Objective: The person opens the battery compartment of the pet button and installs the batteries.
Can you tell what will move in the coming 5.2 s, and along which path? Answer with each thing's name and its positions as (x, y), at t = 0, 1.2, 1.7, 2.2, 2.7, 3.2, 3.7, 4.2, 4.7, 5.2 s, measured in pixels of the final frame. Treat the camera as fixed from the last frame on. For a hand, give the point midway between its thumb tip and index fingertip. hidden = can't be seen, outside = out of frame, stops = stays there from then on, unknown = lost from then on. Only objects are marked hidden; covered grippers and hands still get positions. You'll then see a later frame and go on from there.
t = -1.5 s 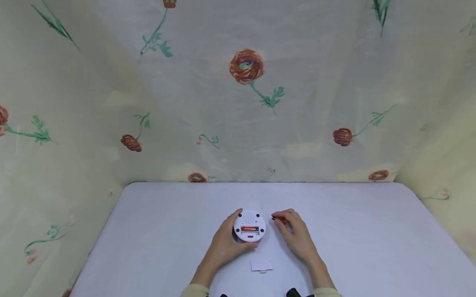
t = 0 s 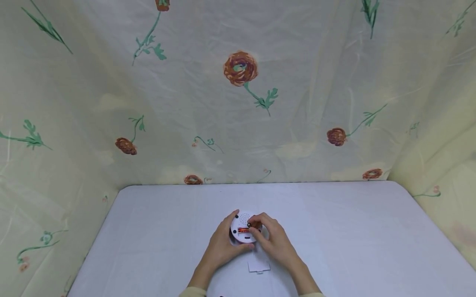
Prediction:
red and black battery: (254, 224) (248, 228) (247, 231) stops
right hand: (257, 221) (251, 224) (250, 225) (249, 226) (247, 227) (249, 224) (253, 216) (251, 217) (253, 216) (264, 219)

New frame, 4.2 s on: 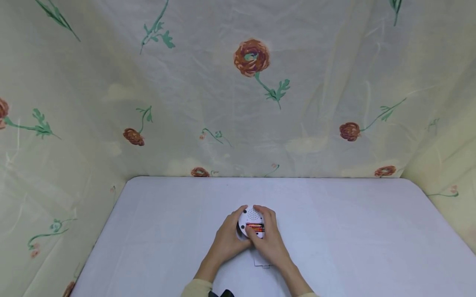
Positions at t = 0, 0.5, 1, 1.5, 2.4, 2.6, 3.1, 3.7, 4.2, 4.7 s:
white battery cover: (261, 261) (261, 261) (261, 261) (261, 261) (265, 247) (265, 247) (261, 239) (257, 232) (256, 228) (255, 227)
right hand: (258, 212) (259, 212) (271, 214) (275, 244) (270, 243) (269, 242) (266, 235) (262, 228) stops

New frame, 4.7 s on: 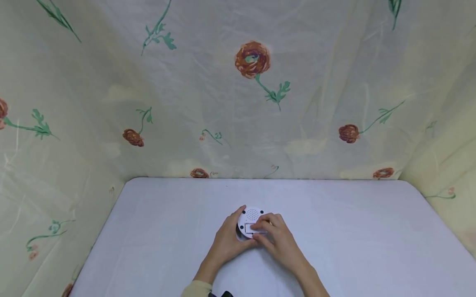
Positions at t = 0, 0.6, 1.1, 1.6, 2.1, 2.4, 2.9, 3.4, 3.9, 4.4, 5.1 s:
white battery cover: (254, 229) (255, 228) (255, 227) (255, 228) (255, 228) (255, 229) (252, 222) (250, 218) hidden hidden hidden
right hand: (260, 226) (259, 226) (260, 221) (266, 214) (266, 215) (265, 215) (273, 212) (265, 220) (263, 222) (269, 217) (270, 215)

